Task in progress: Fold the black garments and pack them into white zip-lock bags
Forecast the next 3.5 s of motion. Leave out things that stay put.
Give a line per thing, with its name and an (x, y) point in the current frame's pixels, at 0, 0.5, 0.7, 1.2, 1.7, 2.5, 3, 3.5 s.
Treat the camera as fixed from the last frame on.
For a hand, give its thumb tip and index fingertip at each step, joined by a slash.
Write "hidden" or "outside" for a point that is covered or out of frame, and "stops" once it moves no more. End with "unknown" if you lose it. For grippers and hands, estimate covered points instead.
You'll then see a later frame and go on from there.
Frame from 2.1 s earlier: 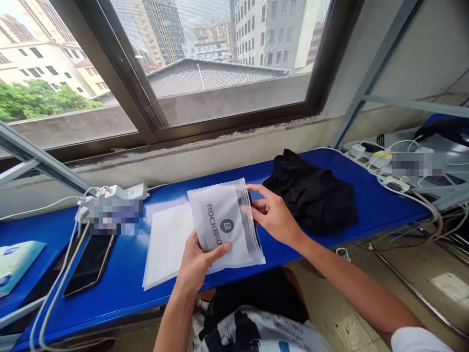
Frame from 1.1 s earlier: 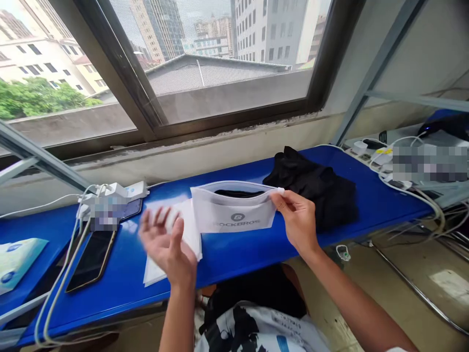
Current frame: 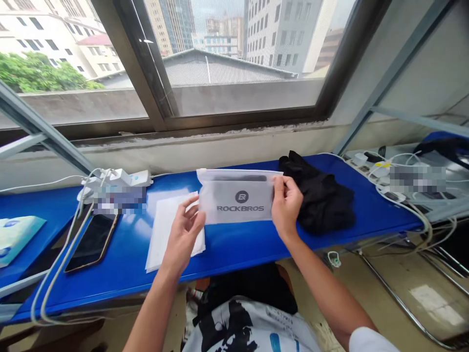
white zip-lock bag with black garment inside: (239, 197) (183, 193) (169, 184) (183, 176) (199, 178) (194, 181) (198, 177) (198, 177)
left hand: (204, 206)/(198, 196) (174, 189)/(173, 185) (172, 183)/(168, 179) (181, 167)/(175, 168) (203, 176)/(203, 167) (191, 167)/(191, 169) (217, 218)/(221, 209) (285, 166)/(285, 131)
right hand: (277, 176)/(270, 183) (231, 183)/(233, 190) (208, 199)/(211, 207) (172, 270)/(173, 241) (173, 280)/(177, 246) (168, 269)/(178, 234) (293, 170)/(290, 163) (278, 137)/(289, 133)

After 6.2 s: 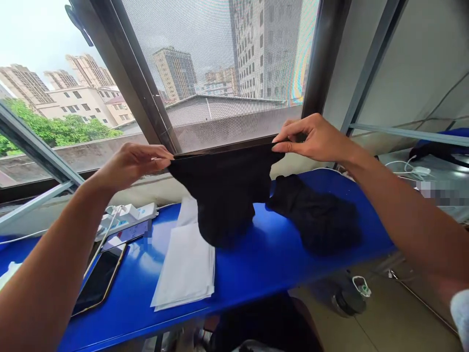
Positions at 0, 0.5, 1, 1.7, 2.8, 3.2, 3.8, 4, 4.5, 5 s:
black garment: (224, 189) (223, 180) (230, 179) (236, 208) (242, 248) (255, 250) (255, 250) (255, 250) (257, 253) (257, 256)
stack of empty white zip-lock bags: (186, 266) (186, 266) (186, 266) (186, 266) (192, 261) (178, 267) (187, 252) stops
left hand: (131, 127)/(148, 142) (158, 146)/(144, 142) (198, 160)/(191, 152) (186, 153)/(183, 149) (185, 257)/(175, 258) (169, 260)/(155, 249) (255, 278)/(253, 252) (239, 255)/(242, 239) (225, 220)/(226, 195) unknown
right hand: (272, 152)/(273, 150) (283, 126)/(283, 125) (261, 147)/(266, 141) (279, 133)/(275, 128) (251, 253)/(241, 244) (248, 277)/(237, 246) (223, 224)/(221, 205) (242, 235)/(241, 213) (249, 212)/(240, 188) (251, 218)/(241, 198)

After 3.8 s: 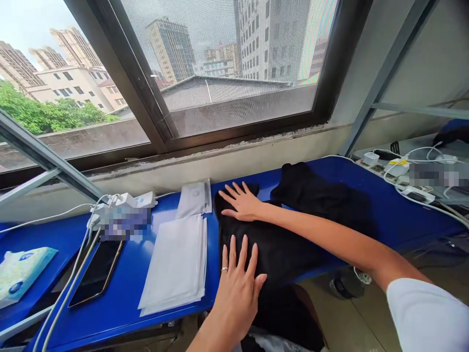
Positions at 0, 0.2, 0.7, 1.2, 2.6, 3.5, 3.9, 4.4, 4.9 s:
black garment: (260, 242) (260, 242) (261, 247) (261, 249) (267, 257) (258, 234) (265, 243) (269, 247) (269, 257)
left hand: (259, 273)/(257, 246) (243, 249)/(245, 232) (227, 211)/(228, 184) unknown
right hand: (224, 215)/(222, 195) (245, 228)/(244, 204) (252, 203)/(243, 178) (255, 209)/(244, 188) (263, 220)/(256, 211) (309, 231)/(295, 236) (310, 253)/(308, 256) (318, 294)/(299, 287) (307, 309)/(287, 301)

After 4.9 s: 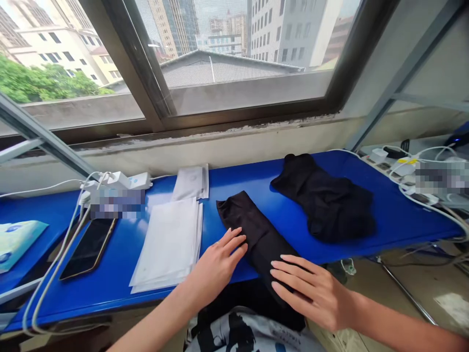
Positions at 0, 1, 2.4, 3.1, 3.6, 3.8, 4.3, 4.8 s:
black garment: (262, 244) (255, 245) (262, 257) (254, 228) (255, 226) (252, 229) (253, 228) (261, 235)
left hand: (235, 256)/(251, 247) (232, 249)/(239, 235) (237, 246)/(234, 249) (244, 218)/(235, 201) (233, 226)/(237, 208) (235, 255)/(247, 239) (238, 255)/(248, 246) (227, 253)/(238, 248)
right hand: (296, 295)/(276, 286) (255, 220)/(247, 217) (268, 234)/(258, 230) (261, 206)/(248, 204) (252, 268)/(237, 231) (253, 253)/(241, 218) (255, 234)/(245, 204) (250, 229)/(252, 221)

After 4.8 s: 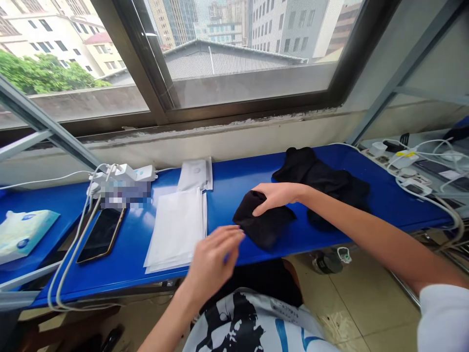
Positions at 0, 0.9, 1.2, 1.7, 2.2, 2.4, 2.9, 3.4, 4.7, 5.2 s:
white zip-lock bag: hidden (221, 200) (229, 203) (234, 207) (236, 210) (240, 216) (240, 214) (211, 199) (262, 186) (213, 183)
black garment: (264, 221) (261, 231) (266, 219) (268, 210) (270, 203) (249, 214) hidden hidden hidden hidden
left hand: (233, 237)/(242, 233) (221, 225)/(224, 208) (234, 238)/(252, 203) (250, 239)/(259, 215) (236, 218)/(230, 198) (241, 225)/(231, 201) (242, 223)/(229, 207) (226, 206)/(212, 196) (220, 168)/(218, 171) (205, 177)/(204, 177)
right hand: (254, 215)/(255, 209) (252, 209)/(248, 206) (256, 199)/(258, 202) (257, 209)/(254, 201) (248, 221)/(248, 208) (243, 224)/(243, 215) (246, 213)/(240, 200) (260, 193)/(253, 180) (307, 164)/(297, 168) (254, 194)/(254, 199)

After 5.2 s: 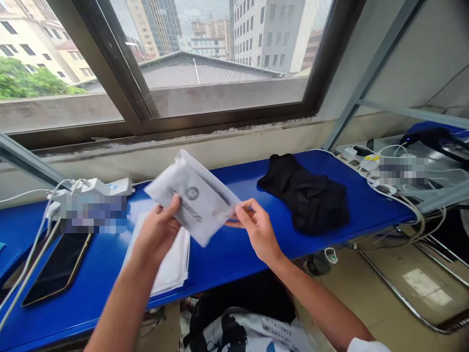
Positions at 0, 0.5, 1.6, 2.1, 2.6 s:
white zip-lock bag: (193, 198) (169, 184) (178, 185) (174, 184) (174, 185)
left hand: (183, 193)/(184, 192) (168, 173)/(157, 174) (183, 169)/(180, 166) (168, 184)/(164, 188) (157, 187)/(152, 185)
right hand: (237, 207)/(238, 212) (236, 235)/(232, 240) (213, 220)/(205, 206) (189, 194)/(184, 185) (150, 307)/(131, 271)

